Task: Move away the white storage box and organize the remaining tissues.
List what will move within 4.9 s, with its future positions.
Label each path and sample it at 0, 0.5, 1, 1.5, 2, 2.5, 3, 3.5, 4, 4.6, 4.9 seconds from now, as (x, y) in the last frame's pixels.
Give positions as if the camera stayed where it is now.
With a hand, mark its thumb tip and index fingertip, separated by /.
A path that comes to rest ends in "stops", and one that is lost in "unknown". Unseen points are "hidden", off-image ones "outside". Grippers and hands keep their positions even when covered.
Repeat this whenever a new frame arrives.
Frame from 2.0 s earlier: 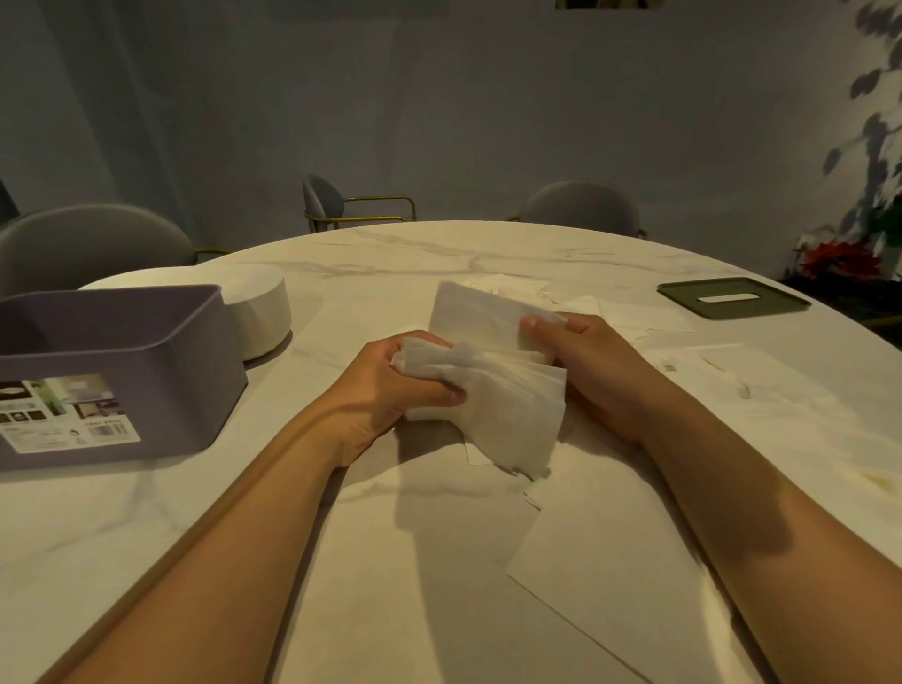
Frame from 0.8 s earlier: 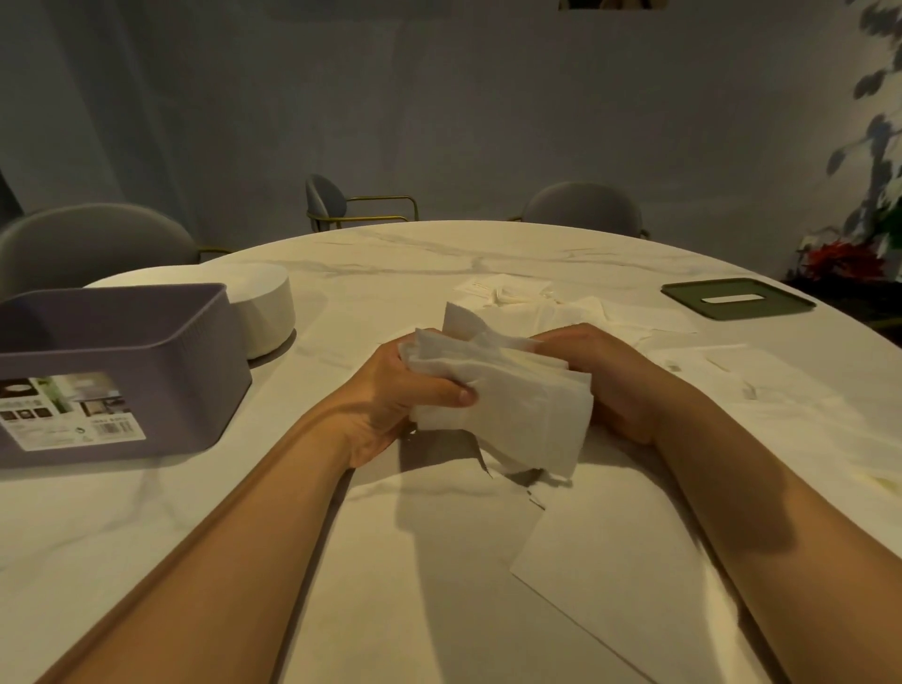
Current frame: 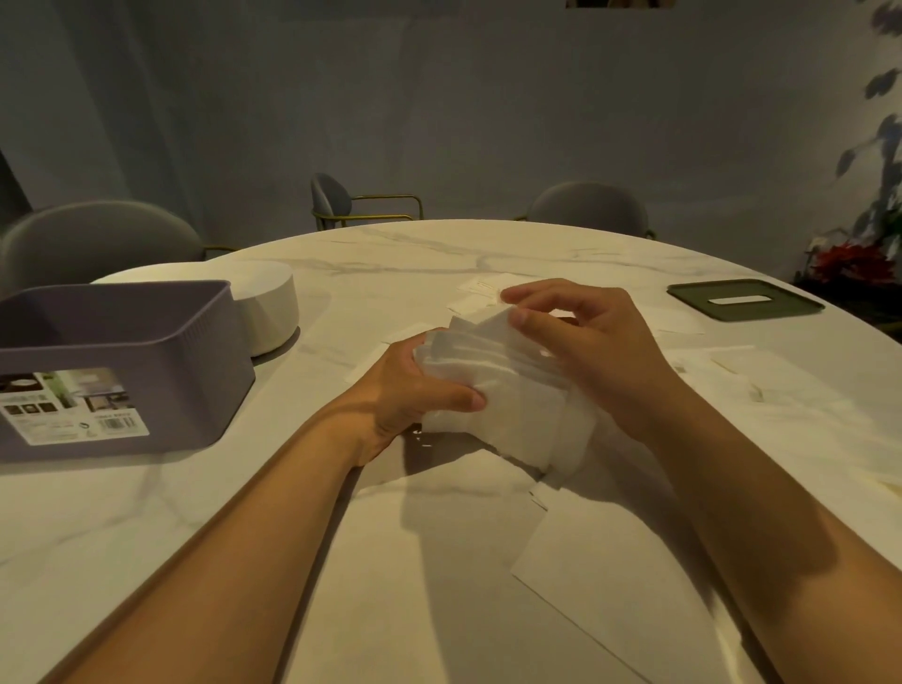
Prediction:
thick stack of white tissues: (505, 395) (501, 397) (519, 389) (511, 390) (499, 400) (463, 363) (474, 356) (468, 362) (393, 420) (400, 412) (397, 410)
left hand: (481, 407)/(483, 348) (488, 413)/(487, 349) (486, 408)/(508, 346) (475, 422)/(495, 357) (476, 409)/(485, 332) (447, 362)/(415, 297) (464, 366)/(432, 281) (450, 359)/(443, 277) (381, 408)/(368, 376) (356, 374)/(351, 374) (324, 381)/(331, 395)
right hand: (506, 301)/(500, 306) (580, 270)/(578, 263) (552, 307)/(546, 300) (492, 328)/(507, 318) (494, 359)/(488, 359) (473, 374)/(486, 318) (481, 353)/(510, 280) (475, 354)/(495, 280) (415, 394)/(411, 377) (438, 386)/(435, 374) (445, 381)/(444, 375)

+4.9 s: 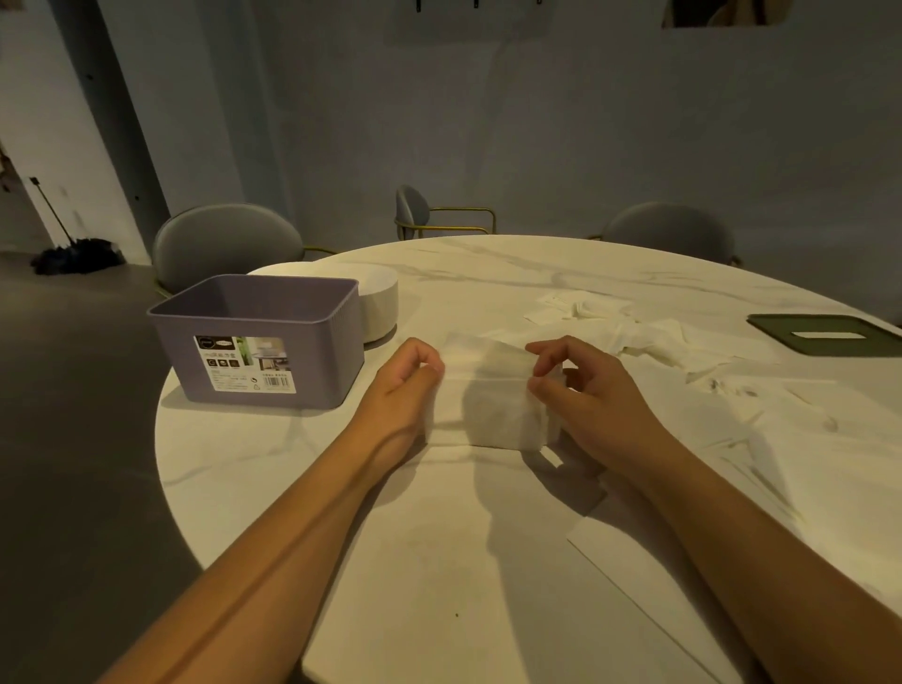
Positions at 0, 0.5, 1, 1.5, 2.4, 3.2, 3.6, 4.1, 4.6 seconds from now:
thick stack of white tissues: (488, 395) (488, 399) (487, 410) (486, 407) (482, 411) (487, 408) (487, 405) (496, 391) (522, 375)
left hand: (430, 366)/(438, 377) (475, 417)/(449, 311) (477, 417)/(456, 319) (481, 411)/(458, 319) (461, 421)/(443, 313) (478, 416)/(458, 321) (473, 420)/(461, 359) (481, 395)/(472, 358) (505, 373)/(504, 360)
right hand: (529, 377)/(530, 371) (514, 423)/(508, 373) (507, 431)/(492, 397) (494, 405)/(492, 355) (506, 428)/(503, 351) (504, 413)/(515, 341) (511, 411)/(521, 342) (515, 396)/(533, 336) (533, 320)/(555, 306)

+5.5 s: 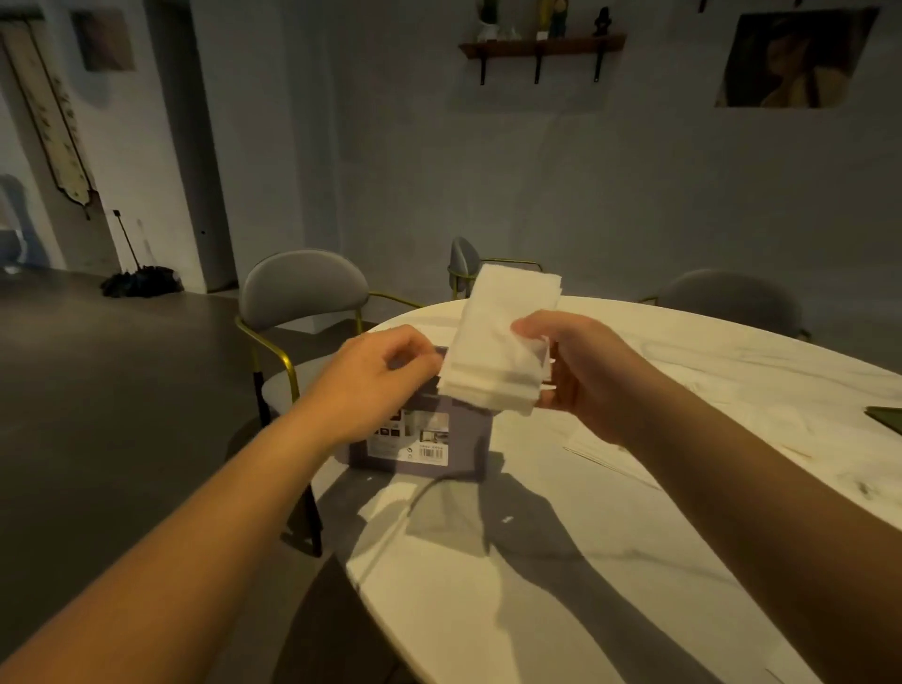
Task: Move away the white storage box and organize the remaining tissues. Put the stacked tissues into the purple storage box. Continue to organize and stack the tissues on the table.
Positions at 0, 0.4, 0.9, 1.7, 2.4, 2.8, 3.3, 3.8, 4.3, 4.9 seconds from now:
thick stack of white tissues: (499, 338) (446, 336) (406, 372) (413, 386) (401, 380) stops
loose bunch of white tissues: hidden hidden hidden hidden hidden (801, 505) (807, 489) (875, 451) (769, 443) (737, 439)
left hand: (438, 346)/(443, 361) (406, 409)/(401, 398) (404, 409)/(386, 382) (404, 423)/(398, 392) (710, 399)/(712, 398) (720, 450)/(736, 453) (706, 443)/(724, 436) (708, 432)/(726, 421) (727, 391)/(777, 407) (742, 410)/(750, 415)
right hand: (506, 326)/(508, 326) (445, 325)/(455, 328) (395, 386)/(399, 384) (431, 383)/(432, 397) (742, 380)/(742, 395) (829, 488)/(822, 484) (827, 445)/(828, 461) outside (793, 473)/(790, 461) (785, 462)/(764, 445)

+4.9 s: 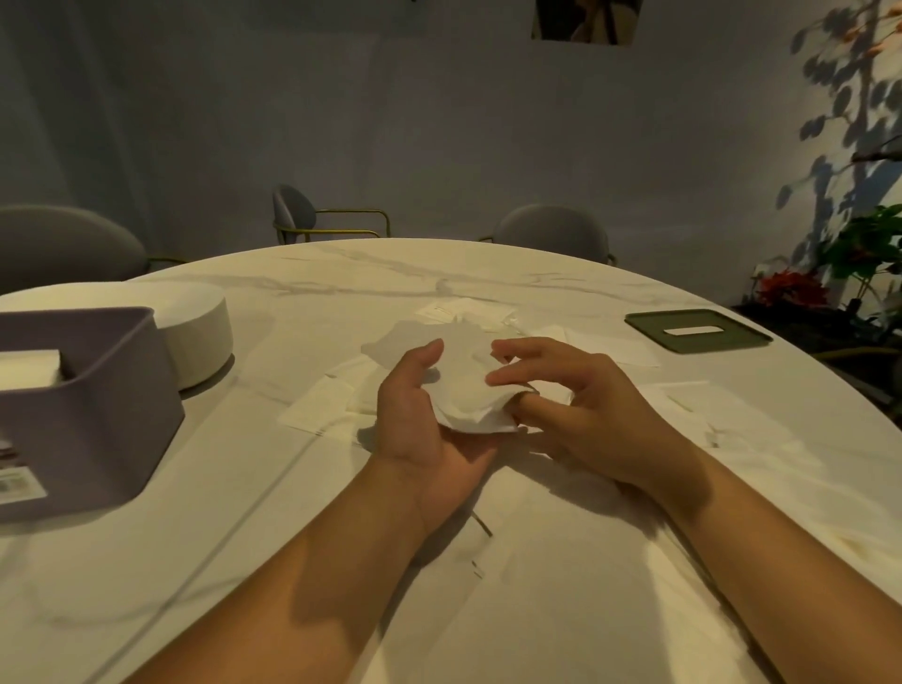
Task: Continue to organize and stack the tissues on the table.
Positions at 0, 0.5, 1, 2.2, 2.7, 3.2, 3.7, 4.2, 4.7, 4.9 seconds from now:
loose bunch of white tissues: (454, 372) (449, 361) (452, 368) (524, 417) (489, 403) (497, 408) (513, 407) (516, 402) (411, 358) (378, 353)
left hand: (451, 336)/(478, 341) (461, 353)/(472, 347) (455, 353)/(465, 348) (479, 346)/(549, 370) (434, 338)/(514, 358) (443, 340)/(520, 362) (460, 343)/(522, 358) (466, 343)/(528, 356) (405, 352)/(415, 345) (371, 350)/(381, 343)
right hand: (506, 390)/(477, 375) (469, 410)/(476, 340) (533, 359)/(513, 358) (578, 334)/(568, 305) (488, 430)/(468, 396) (499, 405)/(471, 398) (583, 334)/(571, 323) (552, 328)/(540, 314) (559, 337)/(548, 329) (517, 400)/(512, 390)

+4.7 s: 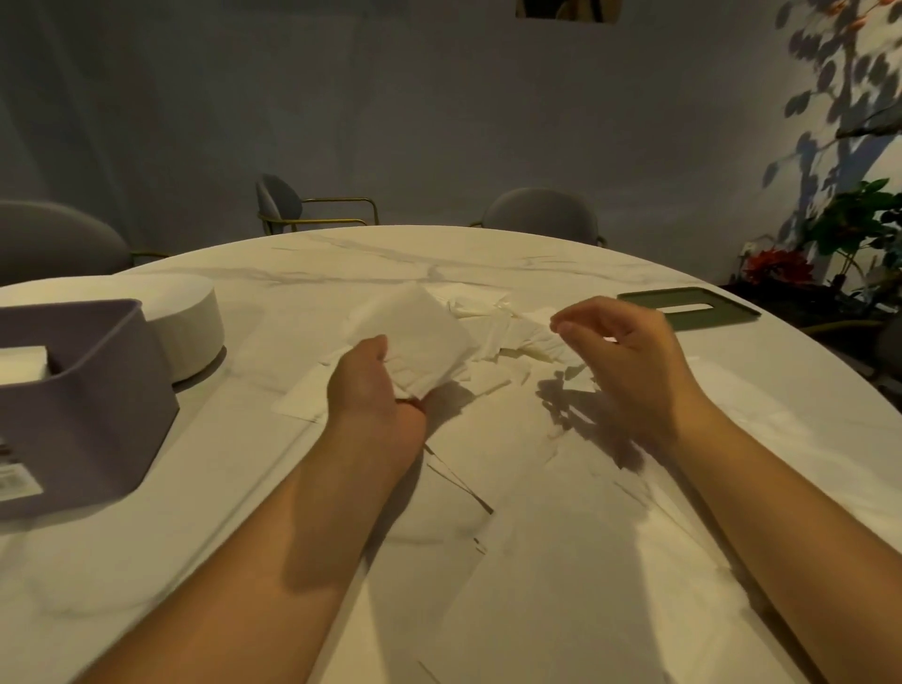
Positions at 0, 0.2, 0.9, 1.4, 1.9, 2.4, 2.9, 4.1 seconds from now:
loose bunch of white tissues: (406, 343) (373, 339) (376, 356) (374, 354) (378, 352) (397, 359) (499, 402) (411, 351)
folded white tissue: (507, 427) (507, 427) (505, 417) (541, 413) (543, 416) (626, 320) (504, 355) hidden
left hand: (400, 337)/(409, 330) (366, 336)/(375, 328) (361, 347)/(363, 338) (364, 350)/(368, 337) (364, 346)/(366, 333) (386, 343)/(390, 328) (483, 351)/(511, 347) (405, 358)/(395, 332)
right hand: (554, 317)/(542, 309) (513, 381)/(508, 372) (519, 369)/(507, 347) (545, 369)/(559, 358) (546, 395)/(567, 396) (630, 307)/(639, 306) (517, 360)/(505, 338) (524, 430)/(517, 380)

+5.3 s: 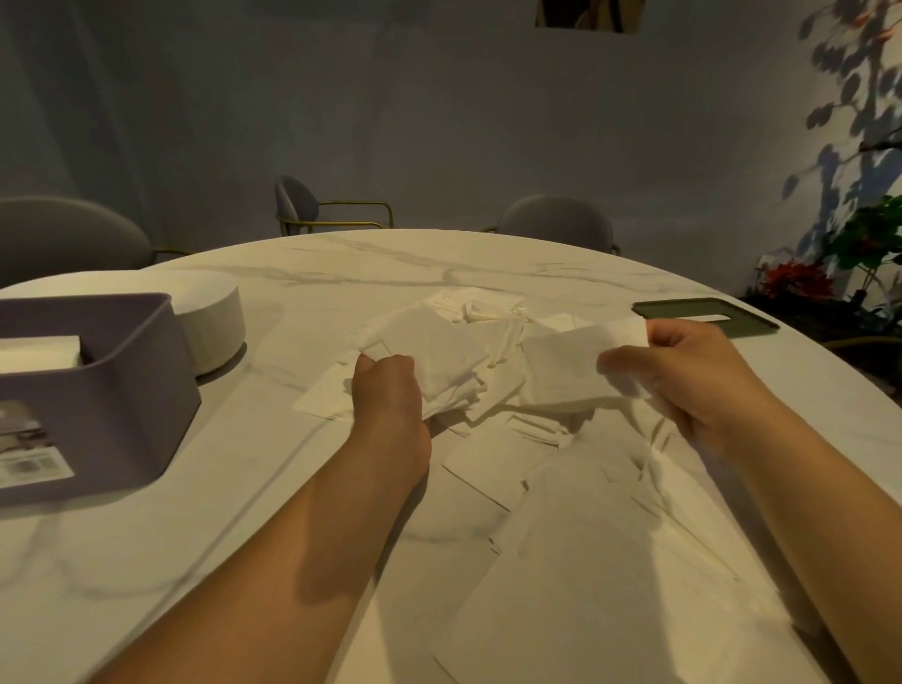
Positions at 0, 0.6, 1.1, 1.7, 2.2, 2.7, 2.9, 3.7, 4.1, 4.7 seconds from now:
loose bunch of white tissues: (427, 358) (477, 364) (509, 386) (505, 370) (504, 381) (505, 377) (502, 377) (515, 387) (527, 391) (496, 377)
folded white tissue: (581, 361) (687, 316) (542, 356) (584, 366) (554, 355) (570, 375) (568, 382) (628, 373) (654, 291) (485, 357)
left hand: (416, 368)/(405, 335) (464, 372)/(460, 344) (484, 320)/(511, 334) (484, 335)/(486, 301) (497, 376)/(506, 329) (488, 366)/(494, 316) (489, 372)/(494, 323) (482, 378)/(486, 337) (498, 384)/(506, 348) (485, 363)/(472, 345)
right hand: (595, 373)/(599, 352) (680, 304)/(691, 299) (513, 391)/(500, 357) (578, 327)/(590, 315) (554, 341)/(556, 329) (559, 344)/(575, 265) (557, 360)/(554, 326) (638, 320)/(643, 330) (664, 278)/(674, 259) (541, 349)/(524, 328)

